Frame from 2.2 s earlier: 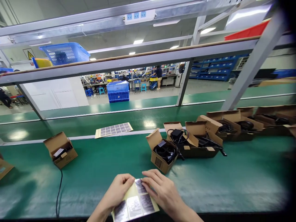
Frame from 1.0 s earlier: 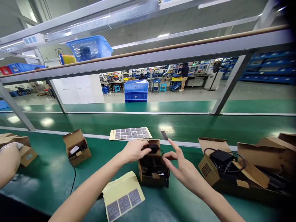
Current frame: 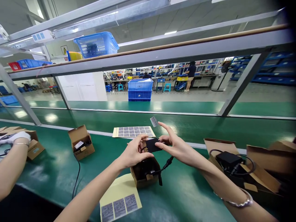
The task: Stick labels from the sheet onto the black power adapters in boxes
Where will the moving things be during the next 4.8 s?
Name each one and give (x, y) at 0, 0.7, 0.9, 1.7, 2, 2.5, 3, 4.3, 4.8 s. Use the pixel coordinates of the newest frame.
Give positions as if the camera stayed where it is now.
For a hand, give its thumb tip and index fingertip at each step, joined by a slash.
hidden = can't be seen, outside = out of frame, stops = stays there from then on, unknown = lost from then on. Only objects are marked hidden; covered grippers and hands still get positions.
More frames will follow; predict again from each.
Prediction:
yellow label backing sheet: (120, 199) (120, 199) (120, 199) (120, 199) (120, 199) (120, 199) (113, 192) (133, 202) (128, 195)
open cardboard box: (145, 171) (145, 171) (145, 171) (145, 171) (145, 171) (145, 171) (131, 151) (96, 141) (96, 141)
black power adapter with cable: (153, 145) (151, 159) (151, 159) (150, 160) (150, 160) (150, 160) (141, 143) (101, 137) (101, 137)
open cardboard box: (227, 166) (227, 166) (227, 166) (227, 166) (227, 166) (227, 166) hidden (217, 166) (160, 161)
black power adapter with cable: (229, 160) (229, 160) (229, 160) (229, 160) (229, 160) (229, 160) hidden (224, 159) (160, 153)
silver printed label: (154, 121) (151, 158) (151, 158) (150, 159) (150, 159) (150, 160) (140, 142) hidden hidden
left hand: (155, 156)/(150, 139) (149, 169)/(149, 152) (150, 169)/(149, 152) (149, 170)/(149, 152) (149, 169)/(149, 153) (148, 168)/(148, 153) (123, 199)/(123, 192) (129, 209)/(130, 181) (126, 195)/(124, 193)
right hand: (156, 141)/(157, 123) (152, 150)/(155, 155) (153, 151)/(156, 156) (152, 152)/(154, 157) (150, 154)/(153, 147) (149, 158)/(147, 149) (138, 144)/(140, 143) (208, 166)/(213, 174) (141, 178)/(143, 175)

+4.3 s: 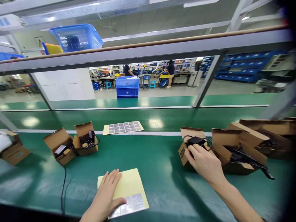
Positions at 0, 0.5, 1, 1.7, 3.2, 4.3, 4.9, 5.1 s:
yellow label backing sheet: (126, 192) (122, 185) (122, 199) (135, 196) (153, 206) (153, 205) (149, 205) (150, 198)
open cardboard box: (192, 148) (149, 151) stops
black power adapter with cable: (196, 142) (147, 144) stops
silver printed label: hidden hidden hidden hidden hidden hidden (153, 203) (161, 195)
left hand: (122, 200)/(122, 174) (119, 188)/(116, 186) (128, 212)/(122, 178) (130, 191)/(128, 197) (152, 198)/(151, 206) (151, 205)/(154, 208) (145, 182)/(141, 196) (140, 176)/(137, 190)
right hand: (185, 149)/(189, 155) (132, 169)/(133, 166) (131, 196)/(137, 193) (137, 198)/(140, 179) (156, 194)/(157, 191) (160, 196)/(166, 206) (163, 193)/(156, 197) (171, 182)/(168, 188)

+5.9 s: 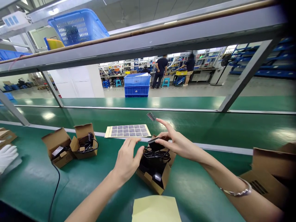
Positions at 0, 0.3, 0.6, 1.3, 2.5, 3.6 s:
black power adapter with cable: (156, 145) (156, 142) (143, 140) (141, 152) (151, 174) (159, 173)
silver printed label: (151, 117) (150, 107) (151, 115) (161, 133) (153, 177) (159, 173)
left hand: (141, 148)/(142, 141) (158, 144)/(156, 143) (150, 144)/(149, 147) (142, 161)/(140, 145) (154, 187)/(150, 165) (158, 184)/(155, 162)
right hand: (158, 139)/(156, 119) (158, 135)/(159, 110) (152, 140)/(158, 116) (166, 135)/(168, 130) (155, 169)/(159, 179) (164, 157)/(164, 182)

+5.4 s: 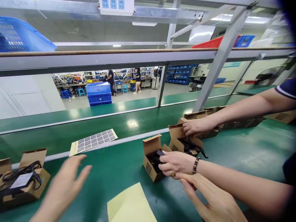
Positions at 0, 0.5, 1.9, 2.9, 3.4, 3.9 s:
yellow label backing sheet: (130, 207) (130, 207) (136, 209) outside outside outside
open cardboard box: (156, 160) (157, 163) (88, 165) stops
black power adapter with cable: (160, 155) (158, 163) (83, 171) stops
silver printed label: hidden hidden outside outside outside (100, 215)
silver printed label: hidden hidden (138, 217) (128, 208) (123, 203) hidden
left hand: (103, 164)/(99, 160) (145, 161)/(146, 165) outside outside outside (86, 206)/(92, 214)
right hand: (182, 185)/(176, 181) (191, 184)/(188, 182) outside outside outside (109, 206)/(102, 203)

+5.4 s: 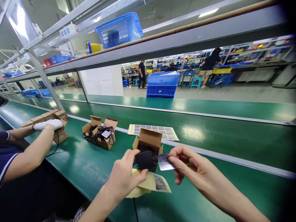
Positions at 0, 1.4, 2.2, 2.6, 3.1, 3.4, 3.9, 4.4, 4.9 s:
yellow label backing sheet: (149, 184) (155, 191) (152, 187) (152, 187) (143, 177) (129, 162) (135, 185) outside outside
open cardboard box: (149, 150) (149, 150) (149, 150) (149, 150) (147, 148) (128, 138) (118, 139) stops
black power adapter with cable: (145, 160) (151, 169) (154, 167) (152, 165) (145, 150) (126, 140) (115, 139) stops
silver printed label: (166, 162) (150, 170) (154, 167) (152, 165) (144, 149) (126, 140) (115, 138) stops
silver printed label: (160, 183) (161, 189) hidden hidden hidden hidden (144, 201) outside outside
left hand: (142, 169)/(141, 153) (152, 181)/(146, 160) (155, 178)/(149, 158) (152, 175)/(147, 157) (145, 157)/(139, 151) (127, 146)/(123, 140) (120, 166)/(120, 155) outside/(167, 206) outside
right hand: (169, 156)/(169, 161) (152, 164)/(156, 171) (151, 160)/(150, 161) (151, 164)/(146, 157) (156, 145)/(157, 140) (133, 137)/(135, 136) (137, 173)/(133, 167) outside outside

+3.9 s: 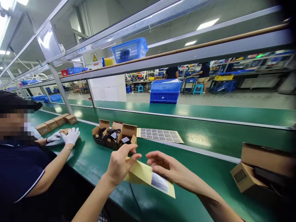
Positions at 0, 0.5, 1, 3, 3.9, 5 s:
yellow label backing sheet: (148, 177) (187, 208) (194, 219) (205, 146) stops
open cardboard box: (257, 175) (257, 175) (257, 175) (257, 178) (182, 175) (166, 175)
black power adapter with cable: (267, 177) (267, 177) (267, 177) (263, 175) (181, 174) (182, 171)
silver printed label: (160, 183) (200, 211) (209, 217) outside (161, 154) (174, 147)
left hand: (139, 156)/(137, 148) (188, 204)/(179, 184) (196, 214)/(198, 218) (246, 166)/(238, 168) (170, 183)/(176, 160) (153, 159)/(152, 160)
right hand: (152, 161)/(147, 160) (193, 205)/(204, 220) (222, 216)/outside outside (196, 184)/(167, 157) (184, 176)/(182, 151)

